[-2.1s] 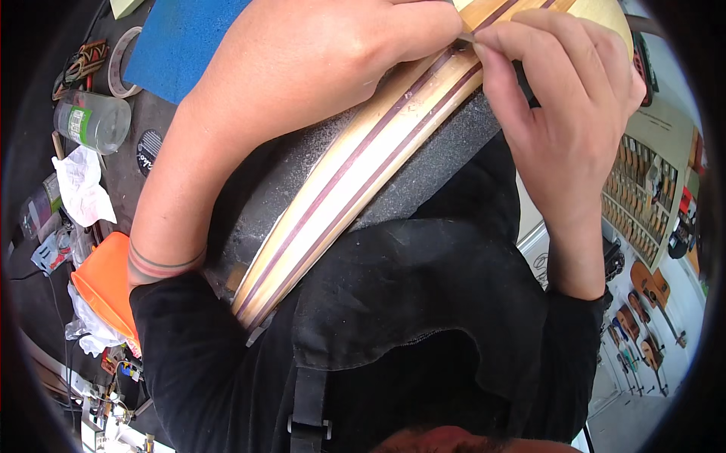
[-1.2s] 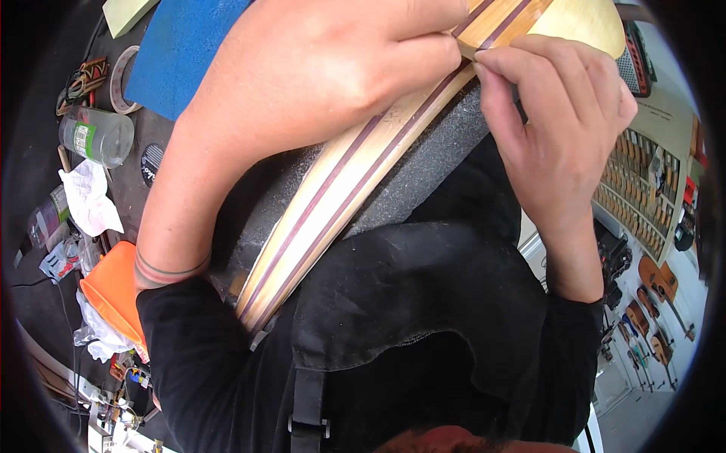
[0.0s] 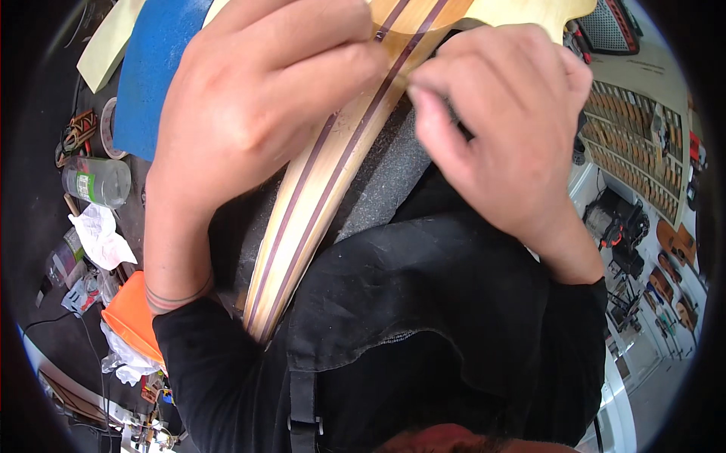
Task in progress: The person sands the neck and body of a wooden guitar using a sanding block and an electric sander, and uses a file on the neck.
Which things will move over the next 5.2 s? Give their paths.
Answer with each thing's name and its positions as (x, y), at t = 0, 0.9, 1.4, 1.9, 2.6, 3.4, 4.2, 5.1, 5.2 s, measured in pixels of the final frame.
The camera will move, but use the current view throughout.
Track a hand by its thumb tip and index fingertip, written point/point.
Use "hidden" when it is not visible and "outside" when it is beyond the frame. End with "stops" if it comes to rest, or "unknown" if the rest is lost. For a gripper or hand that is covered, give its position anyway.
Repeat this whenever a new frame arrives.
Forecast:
thin metal utility blade: (398, 77) (264, 18) (279, 114) (235, 63) (322, 84) (391, 104) (411, 70) (417, 87) (434, 84)
left hand: (346, 76)/(382, 50) (260, 7)/outside (263, 110)/(264, 62) (217, 78)/(225, 65) (306, 107)/(309, 55) (344, 114)/(387, 85) (346, 77)/(384, 44) (357, 90)/(403, 51) (376, 88)/(423, 52)
right hand: (435, 94)/(427, 81) (548, 37)/(554, 26) (585, 116)/(591, 111) (581, 81)/(582, 67) (458, 117)/(457, 106) (478, 132)/(502, 96) (449, 100)/(464, 87) (448, 112)/(455, 102) (457, 104)/(467, 93)

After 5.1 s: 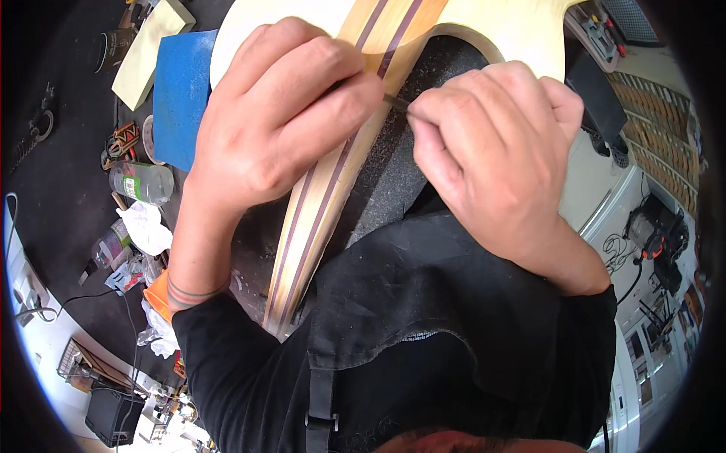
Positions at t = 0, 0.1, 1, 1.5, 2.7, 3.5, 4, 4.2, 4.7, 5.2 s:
thin metal utility blade: (395, 102) (411, 97) (394, 95) (392, 85) (395, 71) (394, 71) (391, 100) (398, 68) (376, 136) (248, 183)
left hand: (341, 111)/(369, 73) (357, 107)/(389, 70) (355, 117)/(389, 80) (336, 98)/(373, 69) (334, 89)/(374, 60) (347, 87)/(360, 64) (331, 97)/(339, 78) (333, 76)/(335, 63) (289, 166)/(315, 151) (230, 299)/(227, 276)
right hand: (437, 120)/(435, 112) (446, 111)/(446, 102) (423, 119)/(420, 113) (424, 116)/(423, 105) (419, 110)/(422, 99) (416, 101)/(407, 90) (410, 115)/(404, 112) (416, 103)/(406, 96) (387, 169)/(397, 168) (511, 213)/(505, 201)

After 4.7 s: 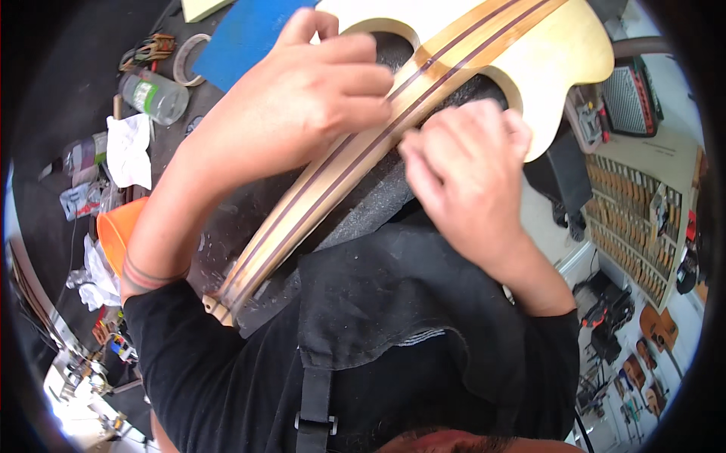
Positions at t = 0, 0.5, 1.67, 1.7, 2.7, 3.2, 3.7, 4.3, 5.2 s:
thin metal utility blade: (396, 131) (286, 140) (209, 171) stops
pale yellow sanding block: (204, 7) (204, 7) (204, 7) (204, 7) (385, 146) (381, 91) (363, 125) (324, 189) (385, 129)
left hand: (338, 116)/(369, 110) (237, 212)/(242, 188) (212, 66)/(205, 29) (222, 63)/(217, 22) (404, 191)/(449, 122) (404, 118)/(407, 58) (385, 163)/(400, 81) (355, 224)/(362, 144) (416, 161)/(393, 101)
right hand: (413, 150)/(426, 147) (499, 212)/(499, 198) (469, 131)/(471, 129) (467, 126)/(469, 124) (605, 101)/(599, 107) (547, 20)/(541, 14) outside outside outside

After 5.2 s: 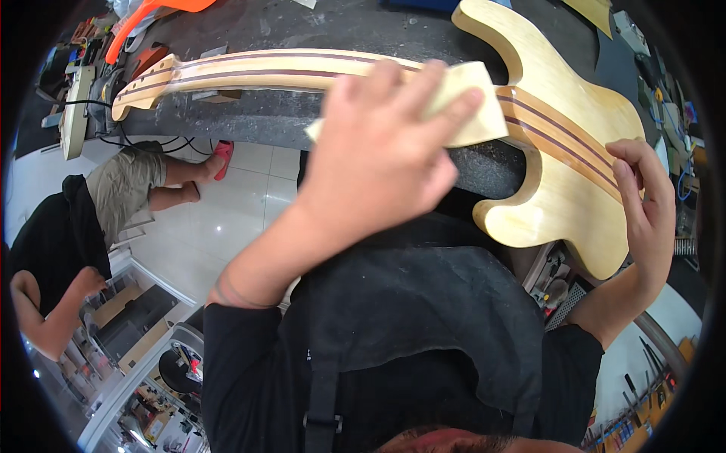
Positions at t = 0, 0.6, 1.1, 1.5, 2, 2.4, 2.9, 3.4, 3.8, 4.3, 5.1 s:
pale yellow sanding block: (420, 111) (375, 91) (354, 121) (400, 142) outside outside outside outside stops
black electric palm sander: (100, 100) (100, 100) (100, 100) (100, 100) (100, 100) (100, 100) (100, 100) (100, 100) (100, 100) (120, 100) (54, 223)
left hand: (417, 142)/(456, 89) (369, 121)/(420, 77) (351, 159)/(423, 116) (398, 178)/(469, 131) (534, 85)/(563, 48) unknown
right hand: (620, 160)/(615, 153) (620, 163)/(615, 157) (623, 175)/(619, 167) (616, 168)/(613, 160) (564, 114)/(596, 53) (616, 49)/(629, 28) (602, 22)/(618, 30) unknown

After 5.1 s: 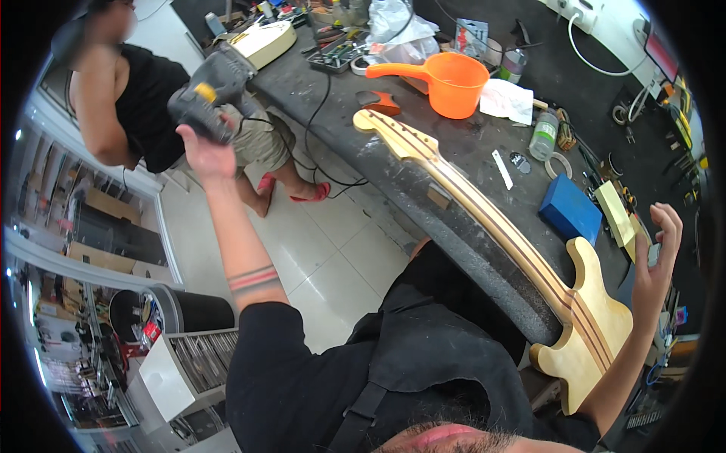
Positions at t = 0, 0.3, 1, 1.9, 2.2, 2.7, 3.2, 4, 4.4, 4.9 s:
black electric palm sander: (212, 94) (193, 170) (347, 174) (516, 253) (520, 263) (525, 278) (528, 265) (528, 247) (526, 267) (513, 291)
left hand: (188, 122)/(196, 108) (166, 207)/(166, 192) (295, 169)/(338, 141) (554, 297)/(587, 241) (558, 304)/(591, 254) (565, 318)/(596, 268) (571, 308)/(599, 254) (574, 296)/(596, 244) (568, 315)/(596, 255) (542, 338)/(582, 289)
right hand: (646, 234)/(653, 209) (597, 209)/(597, 183) (430, 313)/(445, 243) (595, 276)/(596, 263) (592, 279)/(589, 271) (591, 283)/(588, 288) (593, 285)/(590, 292) (593, 285)/(591, 281) stops

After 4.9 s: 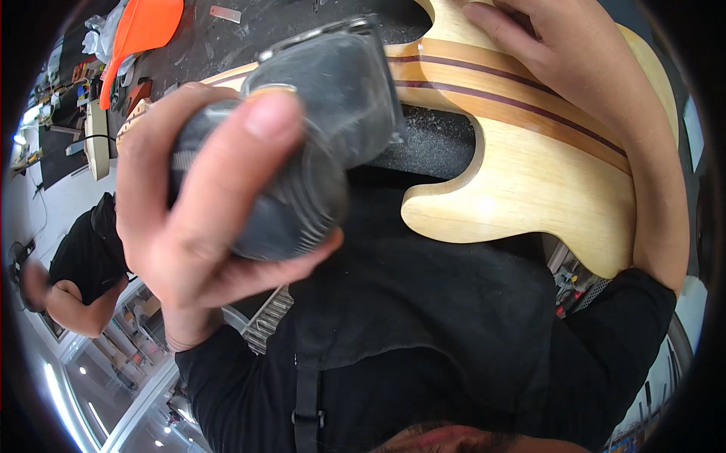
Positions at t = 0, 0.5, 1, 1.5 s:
black electric palm sander: (301, 142) (286, 157) (311, 161) (312, 161)
left hand: (345, 224)/(271, 78) (331, 230)/(266, 145) (351, 246)/(321, 191) (344, 248)/(288, 157)

